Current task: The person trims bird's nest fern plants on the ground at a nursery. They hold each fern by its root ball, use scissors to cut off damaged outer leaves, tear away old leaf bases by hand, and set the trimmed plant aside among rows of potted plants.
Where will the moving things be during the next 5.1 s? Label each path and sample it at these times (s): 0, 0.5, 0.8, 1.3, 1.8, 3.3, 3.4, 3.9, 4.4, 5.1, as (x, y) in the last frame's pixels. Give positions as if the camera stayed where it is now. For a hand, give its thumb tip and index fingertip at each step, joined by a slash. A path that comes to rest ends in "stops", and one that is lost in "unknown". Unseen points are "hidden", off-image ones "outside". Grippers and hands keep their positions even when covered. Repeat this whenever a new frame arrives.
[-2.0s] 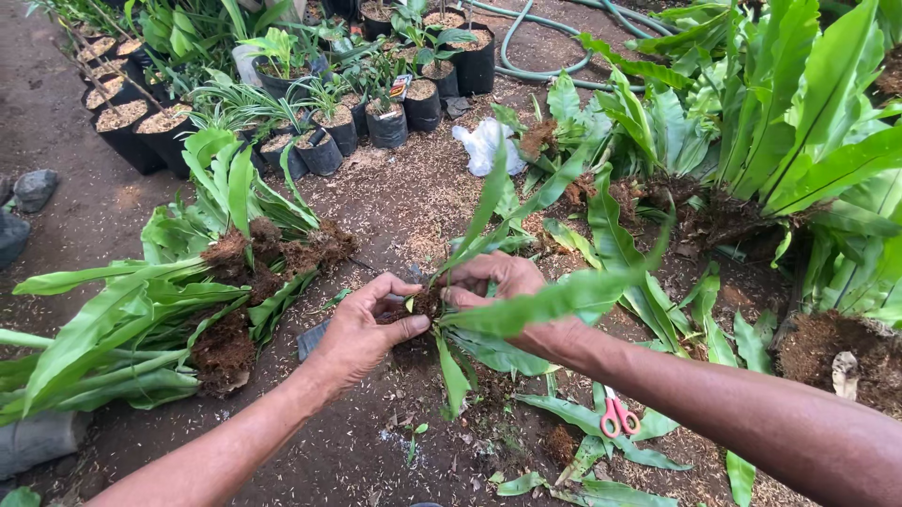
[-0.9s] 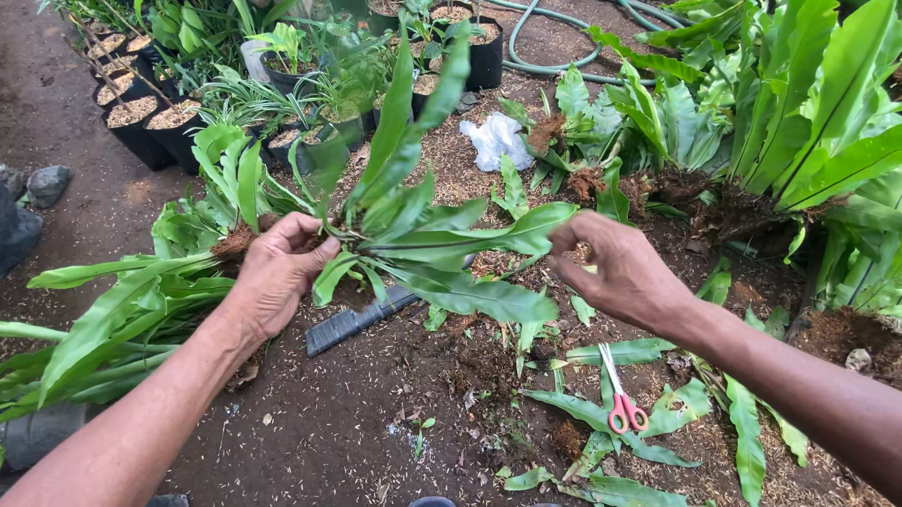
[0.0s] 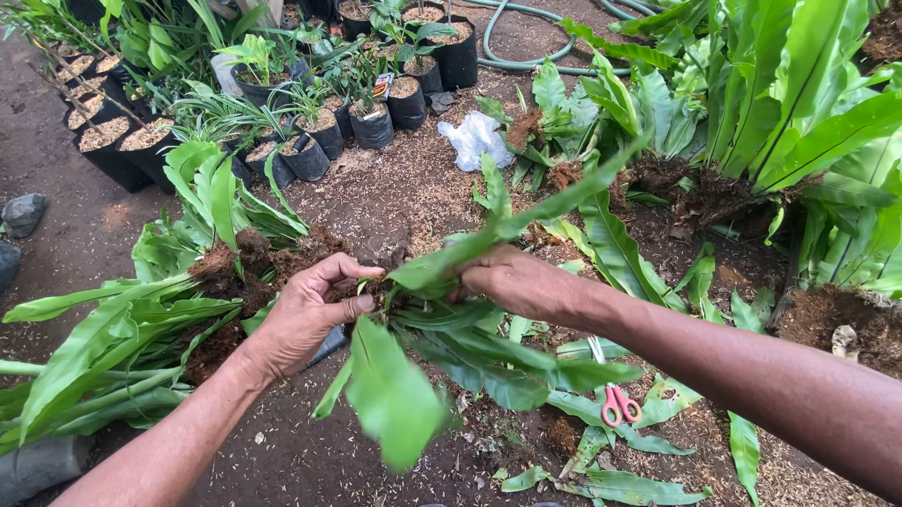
small bird's nest fern with root ball: (416, 303) (429, 300) (410, 292) (461, 287) (437, 280) (427, 264) (420, 262) (435, 237) (333, 179) (410, 206)
left hand: (374, 305)/(378, 279) (387, 316)/(393, 288) (374, 313)/(377, 281) (437, 288)/(413, 212) (428, 282)/(409, 219) (389, 293)/(400, 247) (384, 295)/(395, 250) (412, 282)/(442, 254) (288, 176)/(275, 155) (392, 240)/(382, 214)
right hand: (467, 290)/(442, 286) (444, 276)/(442, 274) (563, 172)/(587, 168) (453, 255)/(451, 247) (445, 267)/(445, 254) (471, 228)/(465, 229) (465, 235)/(462, 230) (458, 244)/(454, 245) (575, 251)/(610, 256) (488, 273)/(520, 280)

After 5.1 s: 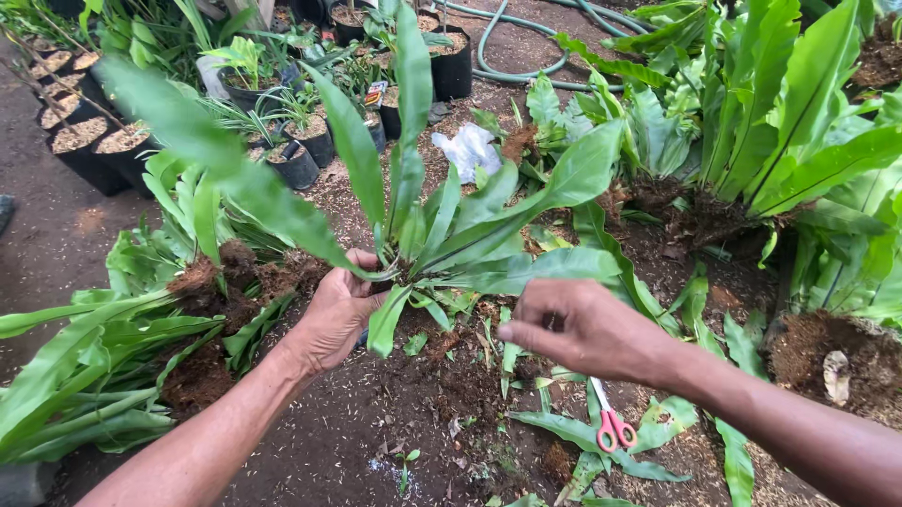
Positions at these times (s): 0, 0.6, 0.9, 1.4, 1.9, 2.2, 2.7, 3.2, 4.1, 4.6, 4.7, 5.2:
small bird's nest fern with root ball: (416, 253) (439, 285) (446, 298) (452, 316) (441, 308) (450, 307) (458, 311) (420, 296) (439, 317) (410, 303) (394, 297) (435, 303)
left hand: (397, 293)/(385, 261) (436, 319)/(427, 299) (447, 336)/(439, 317) (451, 348)/(446, 346) (443, 339)/(430, 337) (454, 344)/(443, 340) (445, 342)/(440, 345) (429, 326)/(418, 323) (449, 347)/(439, 341) (407, 334)/(405, 334) (394, 331)/(385, 327) (438, 348)/(421, 343)
right hand: (507, 340)/(540, 346) (472, 318)/(462, 291) (468, 325)/(456, 298) (482, 363)/(468, 348) (475, 334)/(476, 322) (461, 331)/(466, 325) (461, 363)/(449, 345) (547, 332)/(552, 317) (461, 340)/(458, 325) (486, 413)/(471, 407) (527, 378)/(513, 365) (447, 346)/(446, 319)

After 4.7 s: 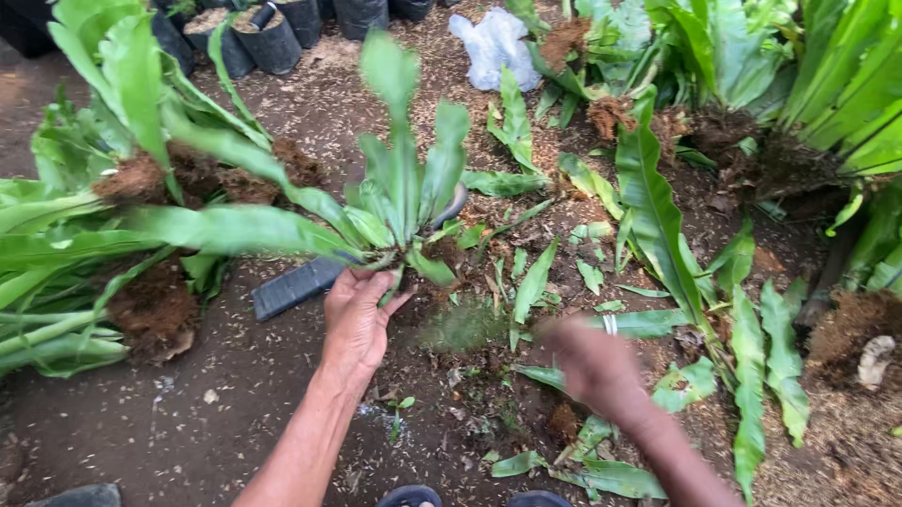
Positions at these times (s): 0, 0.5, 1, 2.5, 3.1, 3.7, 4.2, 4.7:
small bird's nest fern with root ball: (390, 230) (449, 247) (455, 256) (470, 296) (470, 305) (516, 298) (384, 268) (429, 282)
left hand: (388, 274)/(376, 267) (446, 304)/(424, 296) (443, 305)/(432, 287) (436, 311)/(436, 287) (433, 321)/(442, 306) (469, 311)/(470, 280) (352, 301)/(341, 273) (404, 320)/(390, 294)
right hand: (553, 348)/(538, 330) (465, 312)/(466, 274) (446, 334)/(457, 330) (466, 301)/(453, 279) (477, 339)/(477, 322) (521, 300)/(518, 305) (766, 305)/(788, 289) (537, 347)/(533, 322)

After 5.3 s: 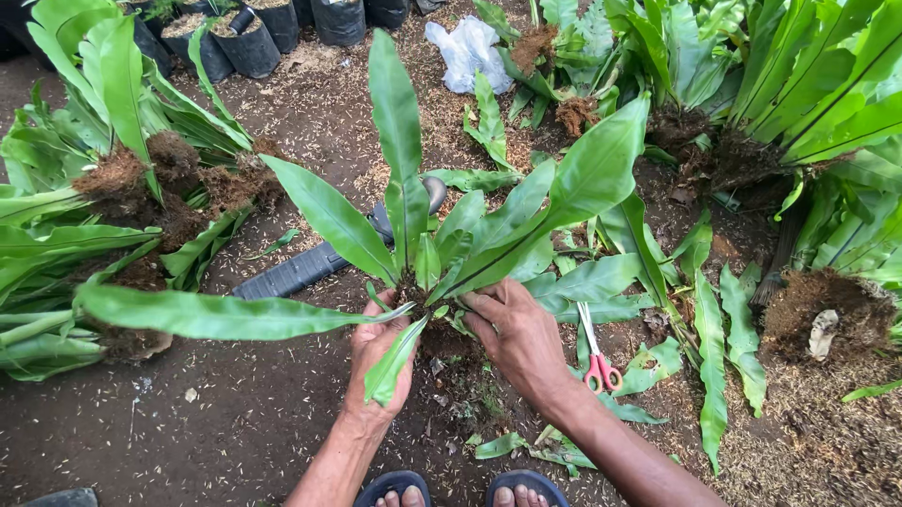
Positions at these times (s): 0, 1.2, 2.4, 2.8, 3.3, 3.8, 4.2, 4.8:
small bird's nest fern with root ball: (426, 279) (445, 283) (429, 280) (401, 268) (385, 264) (394, 270) (439, 288) (455, 297)
left hand: (407, 311)/(401, 286) (437, 336)/(427, 303) (411, 323)/(401, 293) (386, 317)/(371, 283) (372, 318)/(357, 282) (406, 319)/(388, 292) (437, 343)/(429, 303) (446, 355)/(446, 308)
right hand: (469, 324)/(467, 295) (472, 312)/(482, 291) (578, 243)/(571, 234) (543, 288)/(557, 283) (459, 387)/(480, 389) (522, 398)/(527, 382) (484, 333)/(480, 314) (471, 323)/(471, 290)

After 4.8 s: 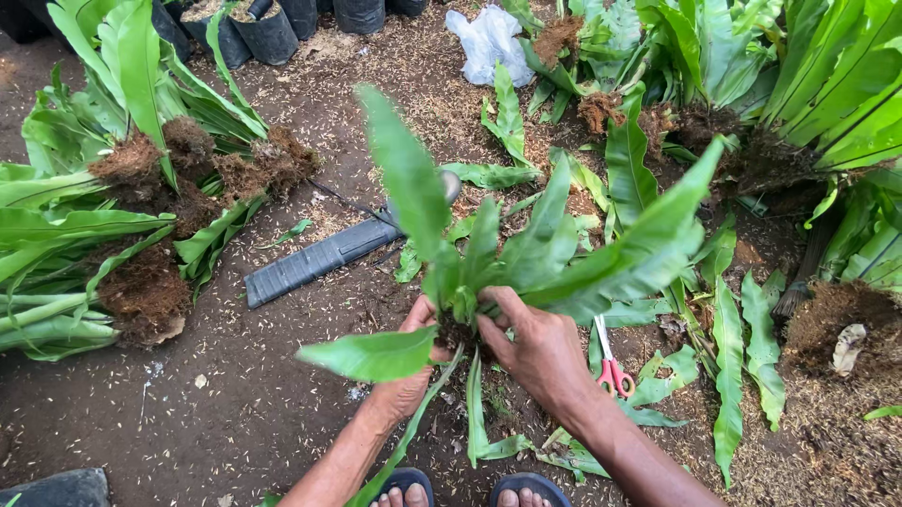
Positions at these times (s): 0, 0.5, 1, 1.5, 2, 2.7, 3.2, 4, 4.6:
small bird's nest fern with root ball: (468, 296) (457, 292) (449, 286) (518, 244) (459, 212) (502, 99) (467, 127) (493, 209) (468, 267)
left hand: (457, 356)/(458, 306) (444, 344)/(430, 303) (442, 335)/(432, 296) (526, 359)/(483, 296) (449, 264)/(428, 234) (482, 146)/(485, 146) (460, 190)/(463, 183) (476, 294)/(476, 244) (470, 317)/(456, 301)
right hand: (484, 324)/(485, 289) (547, 268)/(541, 273) (467, 340)/(487, 318) (520, 294)/(537, 273) (648, 241)/(642, 183) (497, 174)/(485, 100) (470, 212)/(467, 186) (486, 297)/(493, 240) (481, 314)/(473, 304)

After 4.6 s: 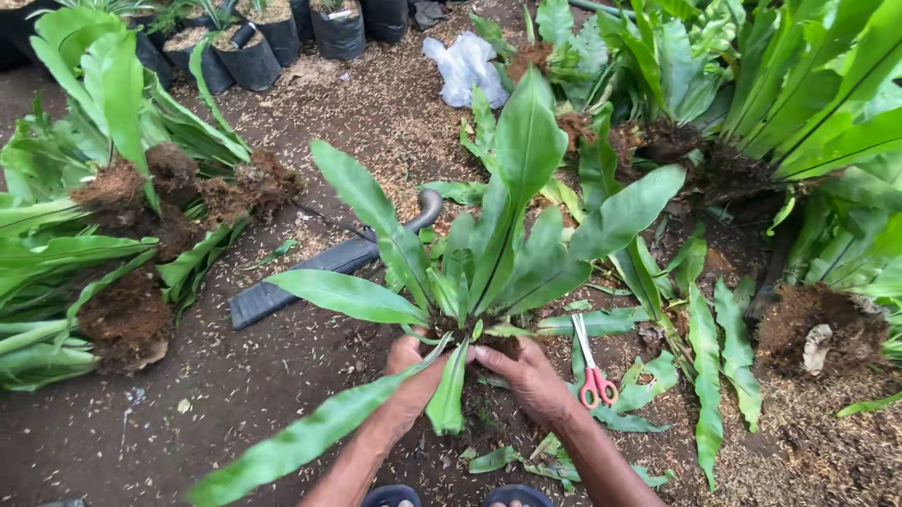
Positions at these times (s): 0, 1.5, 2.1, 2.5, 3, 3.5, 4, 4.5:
small bird's nest fern with root ball: (465, 299) (391, 290) (391, 260) (385, 263) (408, 277) (414, 280) stops
red-handled scissors: (592, 370) (588, 368) (586, 372) (582, 367) (459, 346) stops
left hand: (469, 352)/(454, 334) (406, 330)/(397, 309) (378, 288)/(394, 283) (406, 296)/(396, 282) (421, 309)/(413, 296) (421, 313)/(414, 307) (430, 322)/(423, 313) (425, 322)/(416, 314)
right hand: (481, 349)/(472, 337) (576, 386)/(588, 379) (585, 399)/(600, 377) (571, 388)/(581, 373) (460, 389)/(460, 344) (466, 386)/(464, 341) (465, 387)/(462, 341) (470, 384)/(462, 355)

